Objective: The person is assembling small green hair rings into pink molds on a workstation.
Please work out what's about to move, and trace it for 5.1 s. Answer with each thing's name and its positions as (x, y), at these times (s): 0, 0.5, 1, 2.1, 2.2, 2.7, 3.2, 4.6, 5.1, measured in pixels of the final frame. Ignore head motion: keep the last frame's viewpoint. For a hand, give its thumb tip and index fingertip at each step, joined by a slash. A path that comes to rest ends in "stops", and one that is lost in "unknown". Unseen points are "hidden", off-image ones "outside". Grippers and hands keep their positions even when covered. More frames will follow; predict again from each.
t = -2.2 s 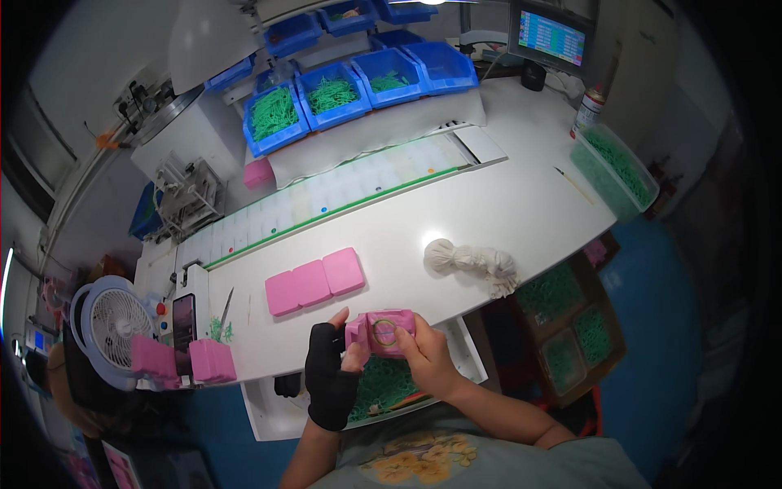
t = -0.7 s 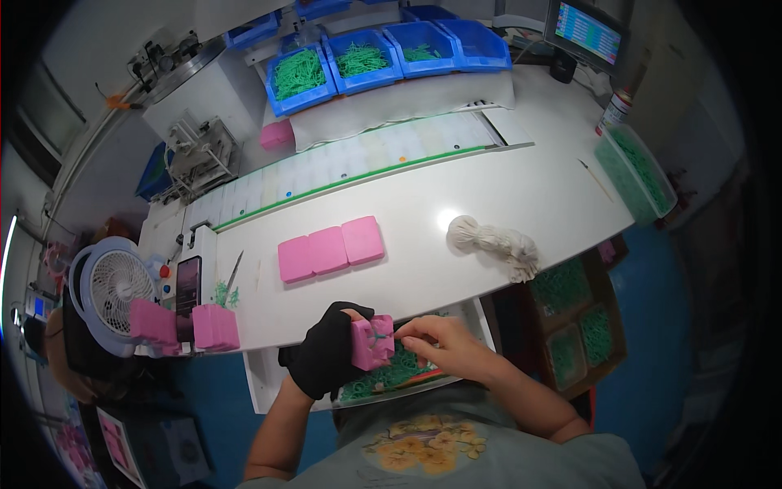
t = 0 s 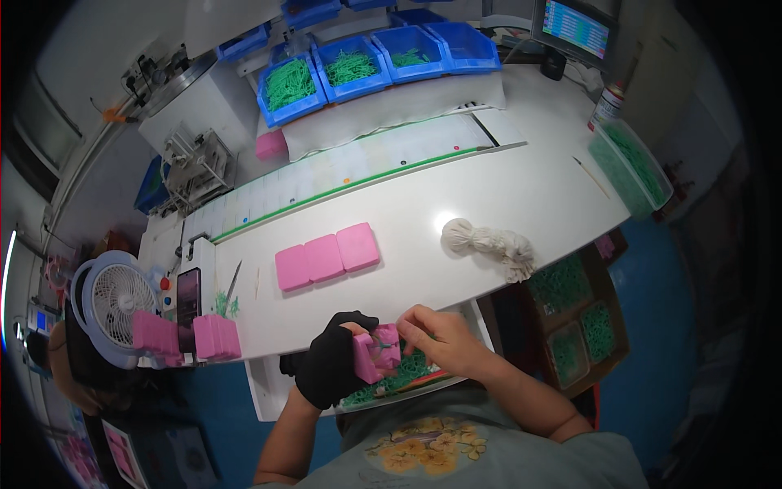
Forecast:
pink rubber mold: (376, 352) (357, 360) (362, 355) (332, 323) (335, 325) (342, 329) (340, 332) (345, 302) (345, 302)
green ring: (385, 347) (375, 360) (379, 350) (353, 315) (357, 316) (361, 322) (361, 324) (391, 317) (384, 317)
pink and yellow mold insert: (386, 352) (375, 362) (378, 353) (354, 319) (357, 319) (362, 323) (362, 327) (401, 323) (395, 321)
left hand: (392, 369)/(367, 335) (309, 380)/(374, 324) (343, 387)/(375, 319) (323, 357)/(332, 290) (330, 361)/(335, 291) (343, 366)/(340, 297) (334, 364)/(340, 299) (386, 314)/(393, 315) (379, 309)/(387, 312)
right hand: (402, 328)/(405, 330) (397, 345)/(401, 342) (391, 338)/(393, 340) (364, 354)/(378, 329) (369, 341)/(374, 319) (370, 320)/(369, 321) (373, 322)/(377, 321) (411, 310)/(404, 313) (406, 328)/(399, 317)

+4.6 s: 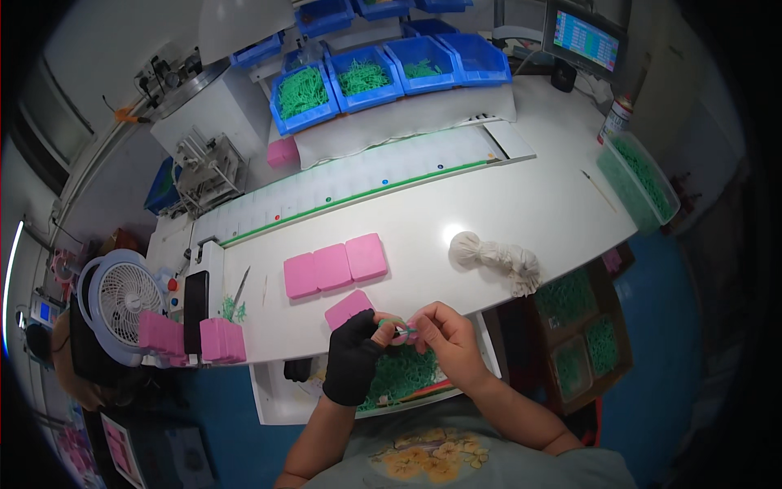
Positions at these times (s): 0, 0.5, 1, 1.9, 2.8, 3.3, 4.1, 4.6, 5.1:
green ring: (396, 328) (389, 327) (389, 332) (396, 331) (391, 337) (375, 317) (382, 341) stops
pink and yellow mold insert: (406, 334) (400, 332) (403, 339) (410, 340) (407, 332) (431, 287) stops
left hand: (391, 325)/(398, 325) (384, 320)/(392, 323) (390, 331)/(394, 331) (394, 331)/(393, 323) (391, 330)/(385, 323) (363, 313)/(357, 310) (392, 351)/(391, 347) stops
right hand: (416, 322)/(409, 324) (410, 339)/(404, 328) (412, 332)/(405, 333) (419, 321)/(410, 332) (413, 313)/(413, 325) (436, 269)/(443, 266) (398, 345)/(408, 344) (399, 345)/(408, 345) (405, 342)/(412, 341)

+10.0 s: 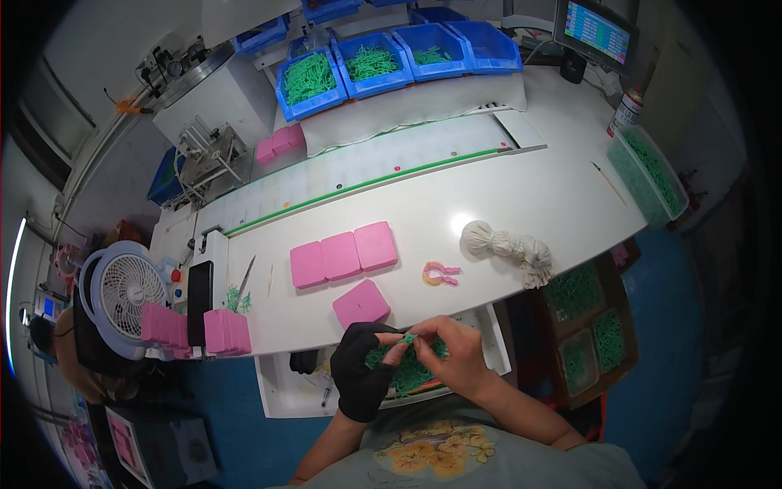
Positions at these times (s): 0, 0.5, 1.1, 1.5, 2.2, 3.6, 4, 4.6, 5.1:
green ring: (408, 337) (405, 338) (402, 340) (392, 340) (389, 342) (398, 334) (397, 337) (399, 339) (405, 337)
left hand: (405, 346)/(396, 338) (405, 346)/(395, 340) (404, 347)/(394, 339) (392, 341)/(392, 342) (388, 340)/(396, 337) (400, 346)/(390, 330) (397, 342)/(391, 333) (400, 340)/(391, 332) (402, 346)/(394, 339)
right hand: (416, 339)/(417, 332) (416, 342)/(420, 334) (415, 345)/(421, 336) (411, 348)/(415, 339) (408, 352)/(411, 350) (413, 343)/(411, 334) (407, 349)/(407, 345) (408, 350)/(405, 346) (405, 346)/(399, 337)

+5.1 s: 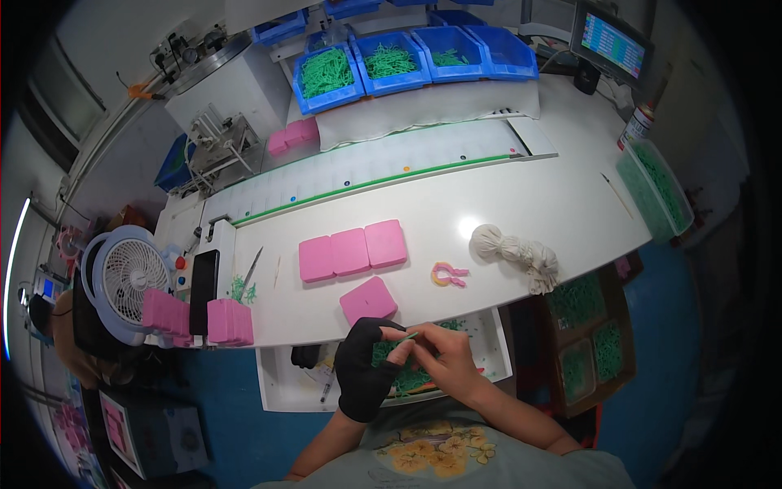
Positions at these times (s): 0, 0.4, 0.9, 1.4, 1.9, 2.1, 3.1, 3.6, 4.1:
green ring: (411, 336) (411, 336) (402, 333) (548, 298) hidden hidden hidden hidden hidden
pink and yellow mold insert: (448, 275) (448, 275) (448, 275) (448, 275) (448, 275) (448, 275) (448, 275) (447, 276) (371, 308)
white tied cloth pouch: (516, 254) (516, 254) (516, 254) (516, 254) (516, 254) (516, 254) (397, 310) (525, 258) (525, 258)
left hand: (408, 344)/(400, 338) (408, 344)/(398, 338) (409, 345)/(390, 321) (357, 334)/(344, 315) (369, 337)/(344, 287) (375, 328)/(352, 279) (386, 331)/(351, 294) stops
right hand: (410, 345)/(405, 336) (410, 344)/(405, 333) (410, 346)/(407, 338) (544, 304)/(546, 300) (557, 267)/(559, 261) (466, 281)/(469, 270) (425, 310)/(402, 288) (459, 283)/(459, 271) (396, 316)/(382, 303)

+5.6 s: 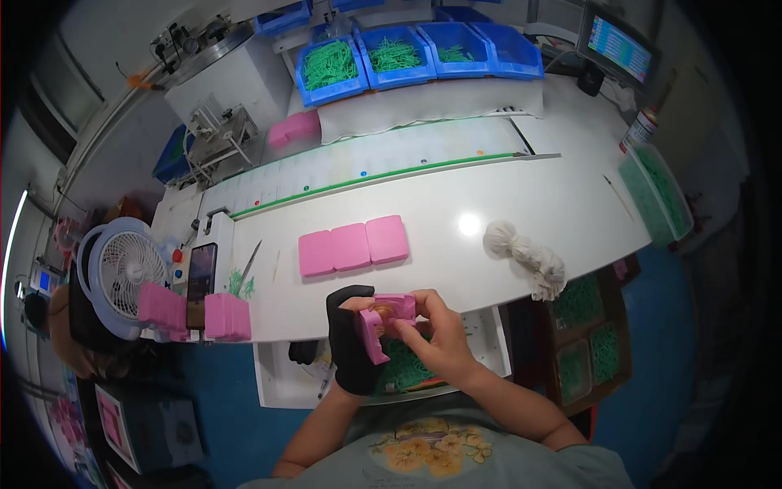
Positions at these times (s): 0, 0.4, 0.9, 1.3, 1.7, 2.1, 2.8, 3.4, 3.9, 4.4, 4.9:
pink rubber mold: (384, 322) (378, 320) (381, 327) (387, 335) (391, 336) (386, 330) (411, 332) (402, 338) (407, 343) (406, 335) (428, 262)
left hand: (387, 313)/(366, 304) (381, 312)/(364, 305) (386, 321)/(364, 308) (405, 339)/(377, 317) (412, 342)/(384, 321) (383, 317)/(372, 312) (426, 352)/(399, 315) (377, 329)/(395, 320) (398, 351)/(395, 331) (413, 352)/(398, 327) (425, 291)/(435, 230)
right hand: (396, 326)/(400, 303) (395, 329)/(394, 307) (403, 327)/(398, 314) (402, 330)/(398, 321) (404, 327)/(405, 324) (406, 321)/(405, 315) (424, 312)/(417, 309) (415, 339)/(418, 324) (415, 350)/(417, 329) (416, 339)/(418, 317) (447, 266)/(443, 254)

